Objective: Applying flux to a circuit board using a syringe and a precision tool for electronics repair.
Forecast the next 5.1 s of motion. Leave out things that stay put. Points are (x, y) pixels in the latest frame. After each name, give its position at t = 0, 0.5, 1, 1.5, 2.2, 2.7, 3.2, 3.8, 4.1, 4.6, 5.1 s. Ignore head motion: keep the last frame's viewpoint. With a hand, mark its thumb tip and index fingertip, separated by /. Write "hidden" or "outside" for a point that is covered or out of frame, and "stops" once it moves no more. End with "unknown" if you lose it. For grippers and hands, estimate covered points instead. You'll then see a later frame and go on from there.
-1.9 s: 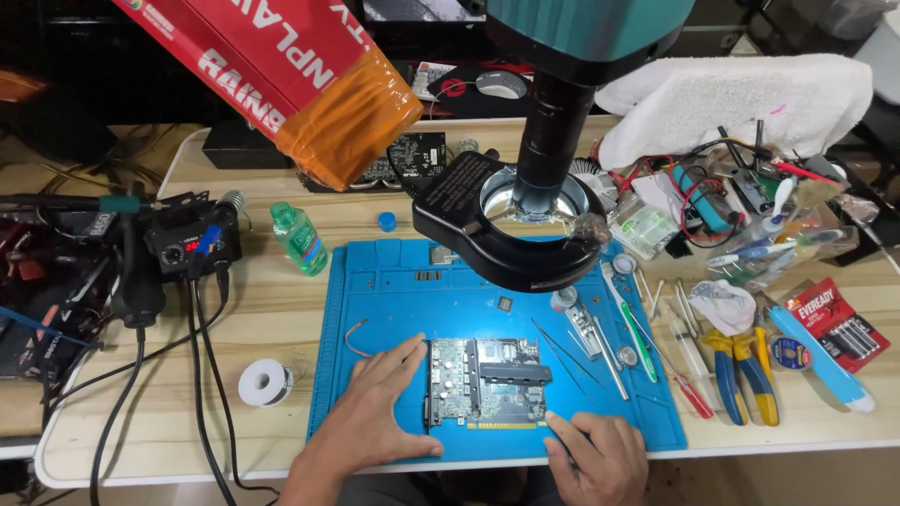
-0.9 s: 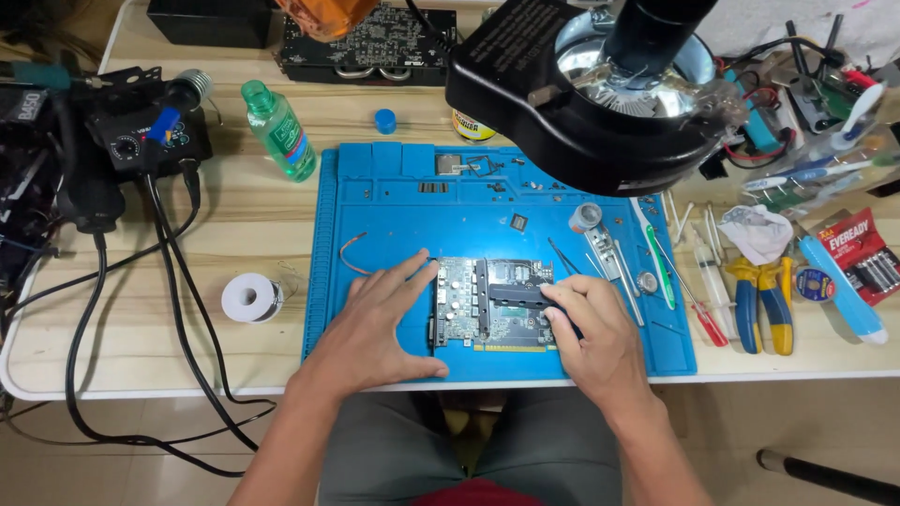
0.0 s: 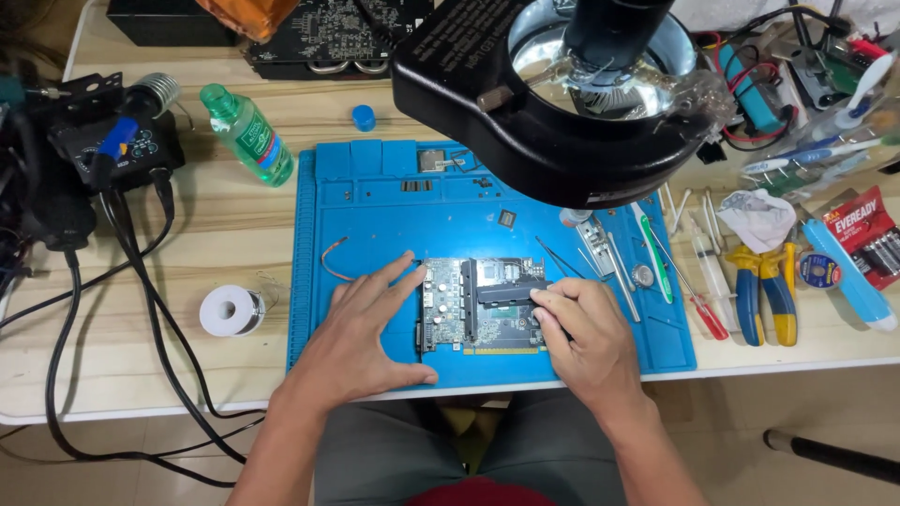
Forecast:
right hand: (541, 308)/(535, 293) (546, 307)/(534, 285) (545, 308)/(531, 292) (544, 306)/(534, 288) (557, 308)/(543, 288) (554, 307)/(542, 285) (651, 323)/(647, 309) (584, 297)/(598, 270) (589, 282)/(599, 275) (647, 276)/(657, 273) (706, 291)/(719, 279)

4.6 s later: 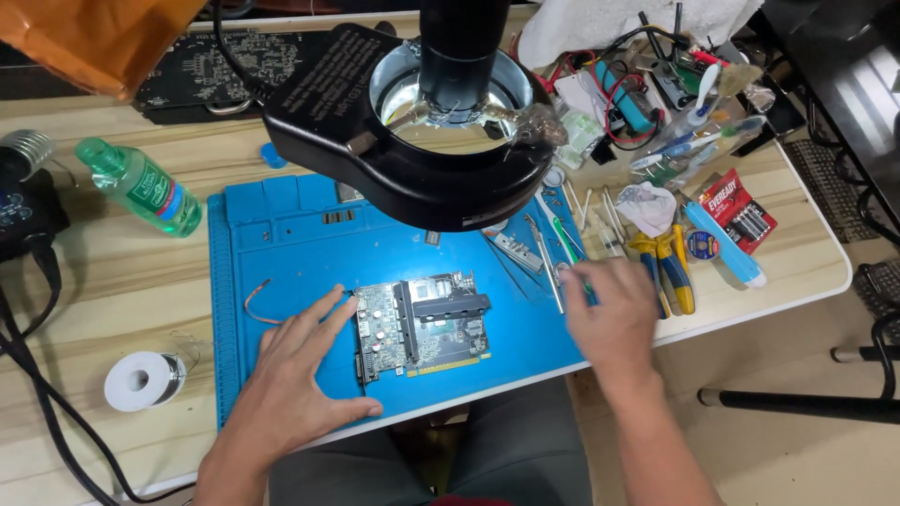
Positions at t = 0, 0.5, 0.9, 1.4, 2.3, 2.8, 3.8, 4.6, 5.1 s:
clear plastic flux syringe: (615, 247) (615, 247) (629, 265) (639, 281) (482, 418) (500, 389) (493, 299) (488, 304) (490, 306)
left hand: (374, 413)/(357, 299) (378, 415)/(357, 300) (377, 410)/(358, 302) (378, 413)/(361, 306) (493, 437)/(486, 430) (506, 410)/(504, 423) (388, 418)/(359, 294) (382, 407)/(348, 292) (381, 407)/(342, 294)
right hand: (565, 273)/(574, 269) (618, 279)/(628, 265) (641, 288)/(652, 280) (655, 303)/(663, 301) (502, 457)/(502, 442) (517, 413)/(498, 427) (590, 298)/(533, 286) (561, 306)/(513, 292) (547, 303)/(502, 289)

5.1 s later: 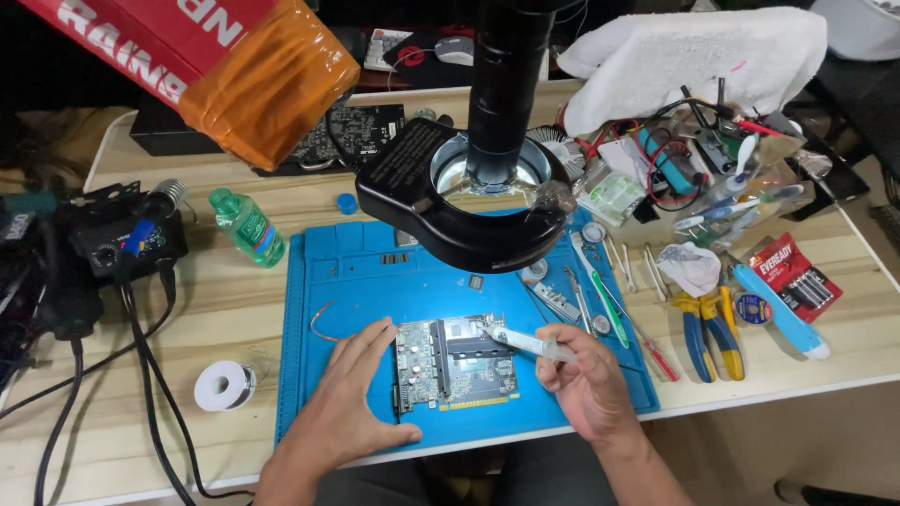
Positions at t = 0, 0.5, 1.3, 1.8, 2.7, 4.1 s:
clear plastic flux syringe: (525, 343) (520, 342) (519, 342) (522, 341) (537, 335) (666, 315)
right hand: (582, 349)/(540, 333) (572, 349)/(532, 332) (574, 349)/(533, 334) (578, 349)/(536, 333) (594, 361)/(557, 337) (498, 360)/(482, 328)

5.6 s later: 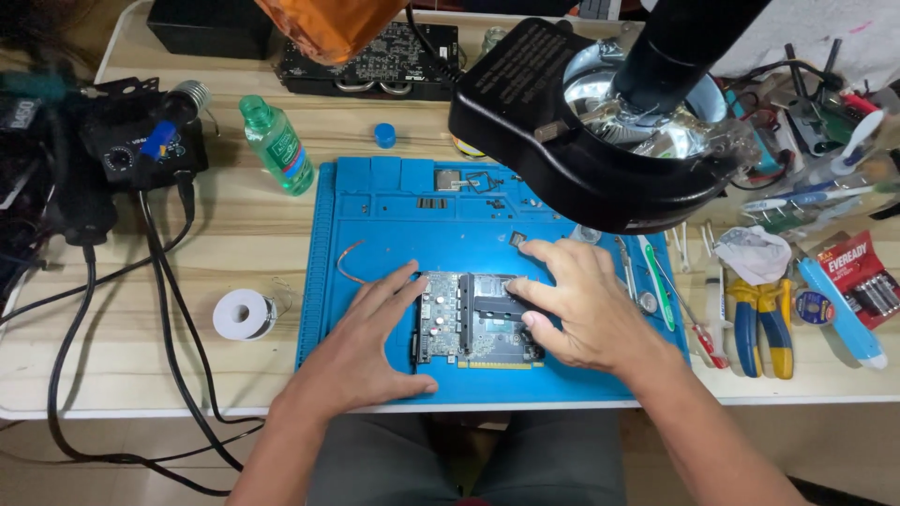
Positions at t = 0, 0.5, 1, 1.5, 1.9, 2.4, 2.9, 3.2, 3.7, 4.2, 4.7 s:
right hand: (530, 317)/(513, 288) (528, 315)/(516, 286) (536, 320)/(521, 288) (538, 320)/(531, 292) (538, 330)/(537, 306) (562, 291)/(578, 311) (545, 334)/(505, 298) (543, 337)/(532, 324) (542, 334)/(540, 326) (545, 332)/(541, 324) (563, 319)/(540, 295)

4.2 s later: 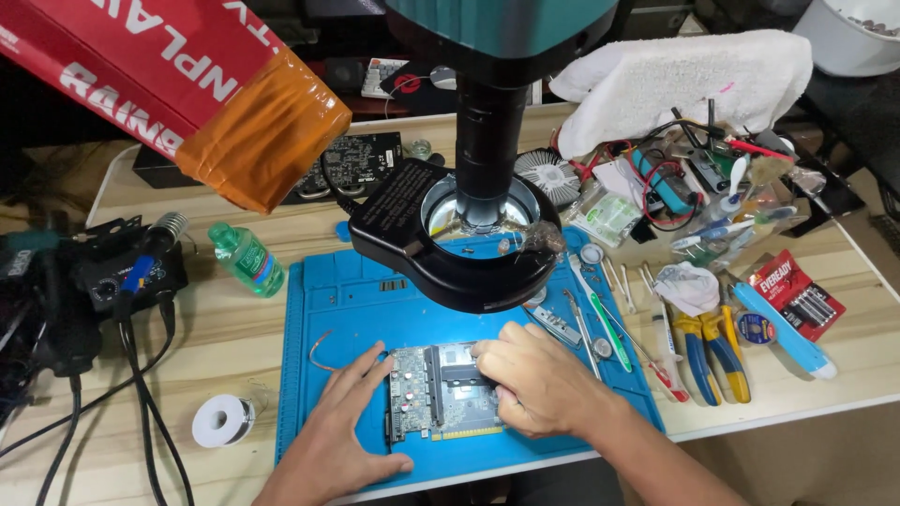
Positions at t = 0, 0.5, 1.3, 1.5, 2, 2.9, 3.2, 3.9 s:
right hand: (508, 392)/(503, 385) (522, 376)/(499, 357) (495, 380)/(477, 362) (493, 386)/(474, 363) (499, 372)/(484, 351) (490, 378)/(475, 354) (491, 377)/(474, 352) (554, 396)/(563, 394)

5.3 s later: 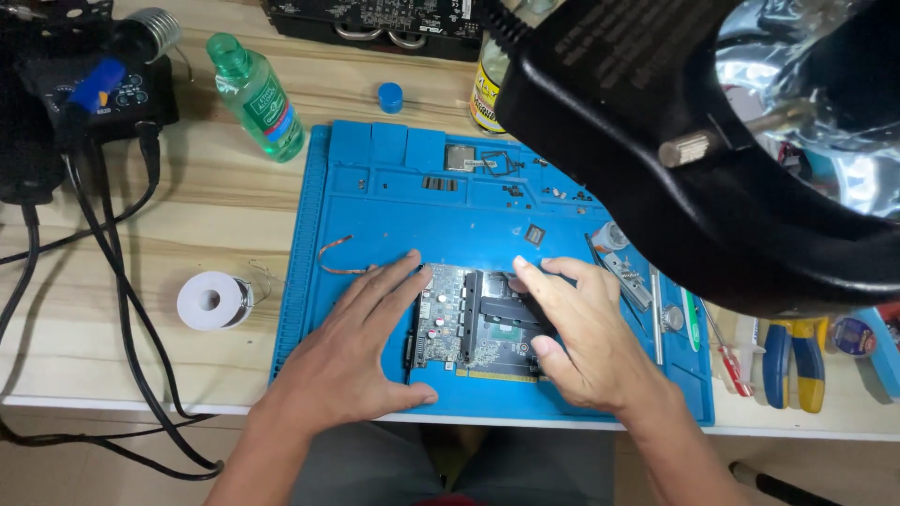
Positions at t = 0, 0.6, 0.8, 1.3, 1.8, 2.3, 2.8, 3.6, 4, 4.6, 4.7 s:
left hand: (429, 398)/(427, 272) (430, 400)/(429, 269) (429, 398)/(426, 268) (431, 395)/(429, 273) (404, 331)/(407, 291) (440, 420)/(433, 285) (437, 406)/(430, 278) (431, 397)/(430, 275) stops
right hand: (540, 338)/(520, 266) (543, 339)/(524, 271) (557, 338)/(533, 281) (589, 291)/(574, 277) (594, 278)/(596, 275) (593, 286)/(576, 270) (570, 328)/(539, 294) (569, 339)/(529, 292) (560, 347)/(522, 301) (612, 287)/(612, 277) (624, 290)/(617, 275)

